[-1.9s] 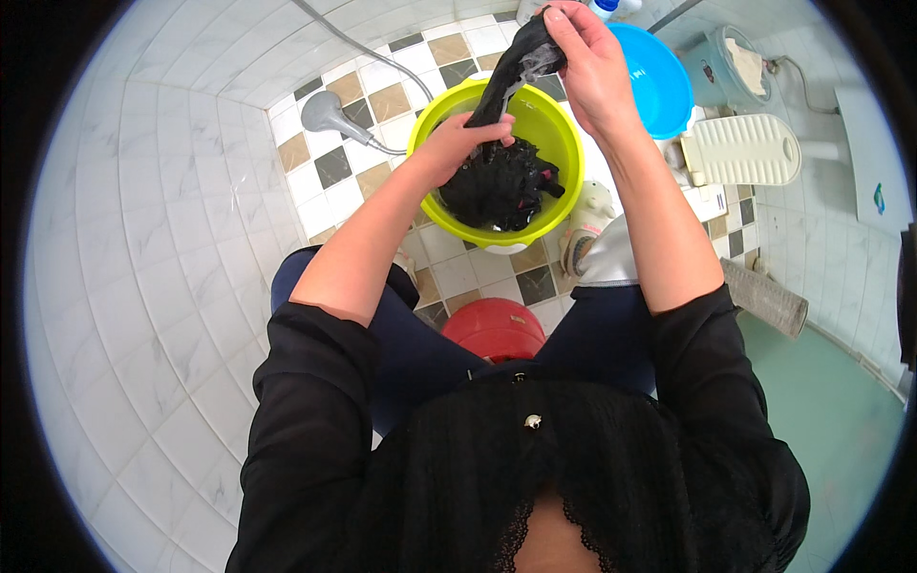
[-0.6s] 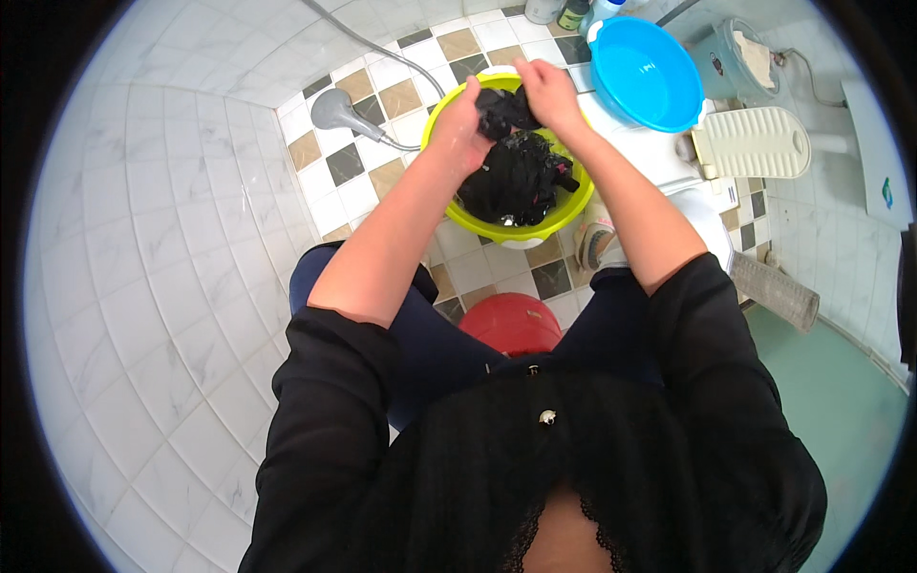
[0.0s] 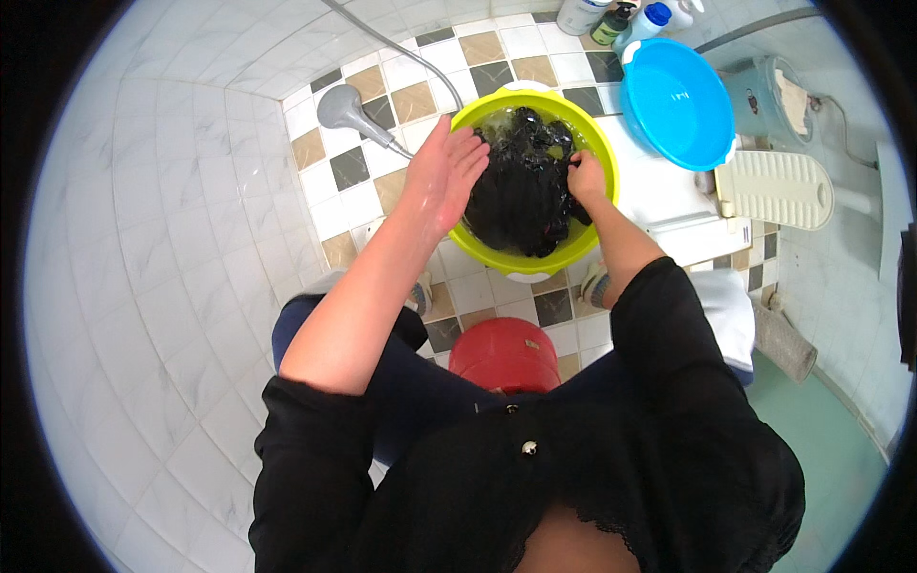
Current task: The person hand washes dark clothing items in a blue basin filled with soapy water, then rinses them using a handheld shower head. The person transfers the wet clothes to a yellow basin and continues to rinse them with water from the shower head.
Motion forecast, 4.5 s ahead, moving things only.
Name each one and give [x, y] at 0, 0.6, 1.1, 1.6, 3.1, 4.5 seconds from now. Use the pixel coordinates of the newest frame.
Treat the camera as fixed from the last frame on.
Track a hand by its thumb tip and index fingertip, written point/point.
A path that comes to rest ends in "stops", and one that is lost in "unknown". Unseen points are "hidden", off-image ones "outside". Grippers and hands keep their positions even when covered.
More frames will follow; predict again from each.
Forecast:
small black and gray sock: [562, 148] [535, 139] [524, 185] hidden [465, 208] [554, 148]
left hand: [444, 118]/[471, 135] [457, 127]/[480, 145] [508, 136]/[535, 160] [500, 144]/[519, 154] [486, 145]/[495, 152] [483, 128]/[493, 137]
right hand: [571, 165]/[574, 159] [542, 141]/[542, 140] [490, 220]/[494, 217] [503, 167]/[508, 181] [455, 205]/[464, 213] [556, 151]/[562, 140]

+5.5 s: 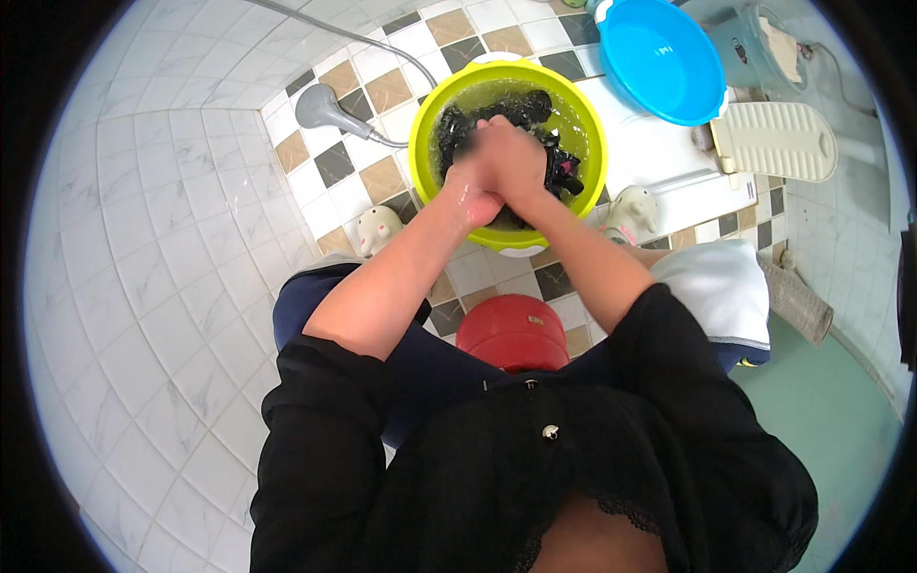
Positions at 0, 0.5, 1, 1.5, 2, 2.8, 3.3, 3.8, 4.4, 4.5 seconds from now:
small black and gray sock: [534, 127] [532, 131] [489, 132] [528, 113] [591, 81] [668, 50] [662, 75] stops
large black garment: [524, 171] [524, 171] [524, 171] [524, 171] [524, 171] [524, 171] [524, 171] [524, 120] [518, 127] [509, 150]
left hand: [487, 144]/[512, 146] [459, 134]/[477, 147] [486, 99]/[529, 108] [518, 74]/[553, 91] [522, 76]/[548, 88] [449, 58]/[490, 72] [404, 85]/[447, 89] [493, 150]/[488, 123] [491, 135]/[491, 128] [484, 133]/[489, 127]
right hand: [481, 130]/[489, 135] [528, 131]/[536, 126] [494, 137]/[496, 120] [541, 94]/[529, 91] [537, 85]/[515, 104] [687, 52]/[666, 54] [512, 205]/[499, 178] [578, 48]/[573, 35] [575, 55]/[578, 56] [568, 77]/[567, 72]

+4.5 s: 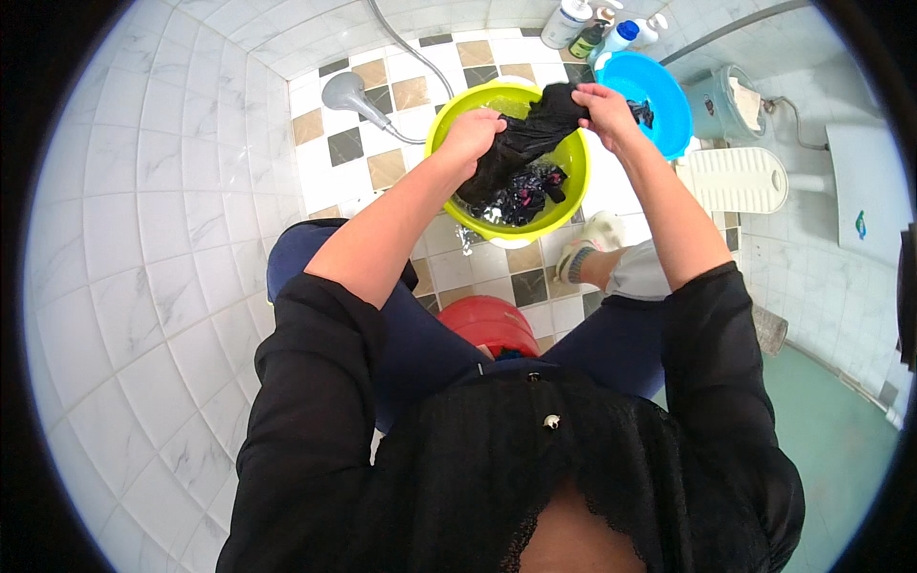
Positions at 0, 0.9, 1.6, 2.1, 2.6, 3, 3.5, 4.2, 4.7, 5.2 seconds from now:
large black garment: [524, 136] [530, 134] [528, 112] [521, 133] [524, 143] [517, 129] [527, 129] [542, 135] [528, 107] [548, 132]
left hand: [503, 125]/[506, 123] [507, 87]/[515, 77] [525, 80]/[524, 63] [494, 62]/[504, 50] [514, 115]/[556, 71] [519, 88]/[524, 87] [445, 60]/[454, 63] [430, 32]/[425, 37] outside outside
right hand: [575, 93]/[574, 91] [573, 120]/[566, 107] [572, 57]/[565, 56] [565, 109]/[564, 103] [549, 77]/[538, 73] [520, 164]/[532, 144] [613, 93]/[603, 87] [609, 118]/[615, 102] [610, 165]/[608, 157] [724, 58]/[717, 34]

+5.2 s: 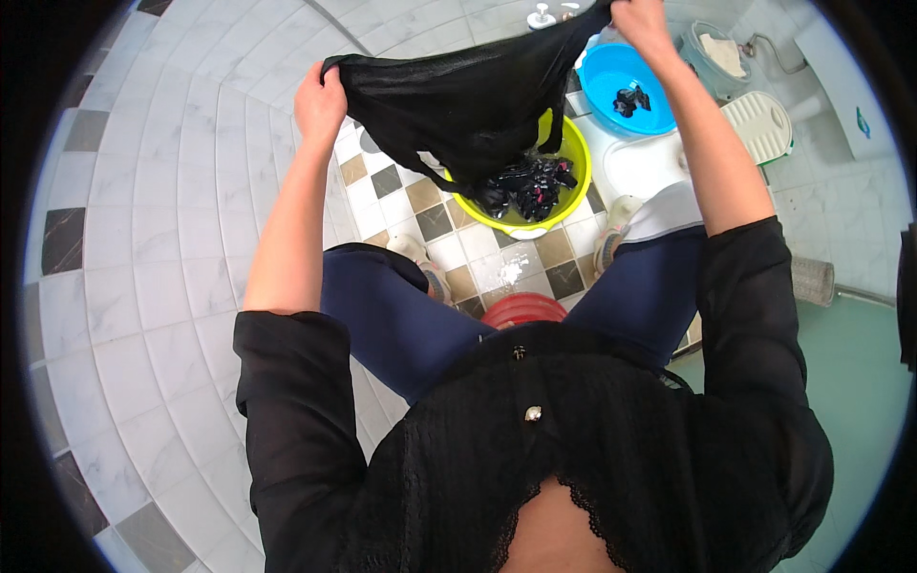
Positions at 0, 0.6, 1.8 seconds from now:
large black garment: [466, 107] [490, 94] [517, 136]
left hand: [333, 62]/[335, 64] outside [477, 215]/[480, 215]
right hand: [626, 3]/outside [479, 3]/outside [538, 166]/[516, 145]

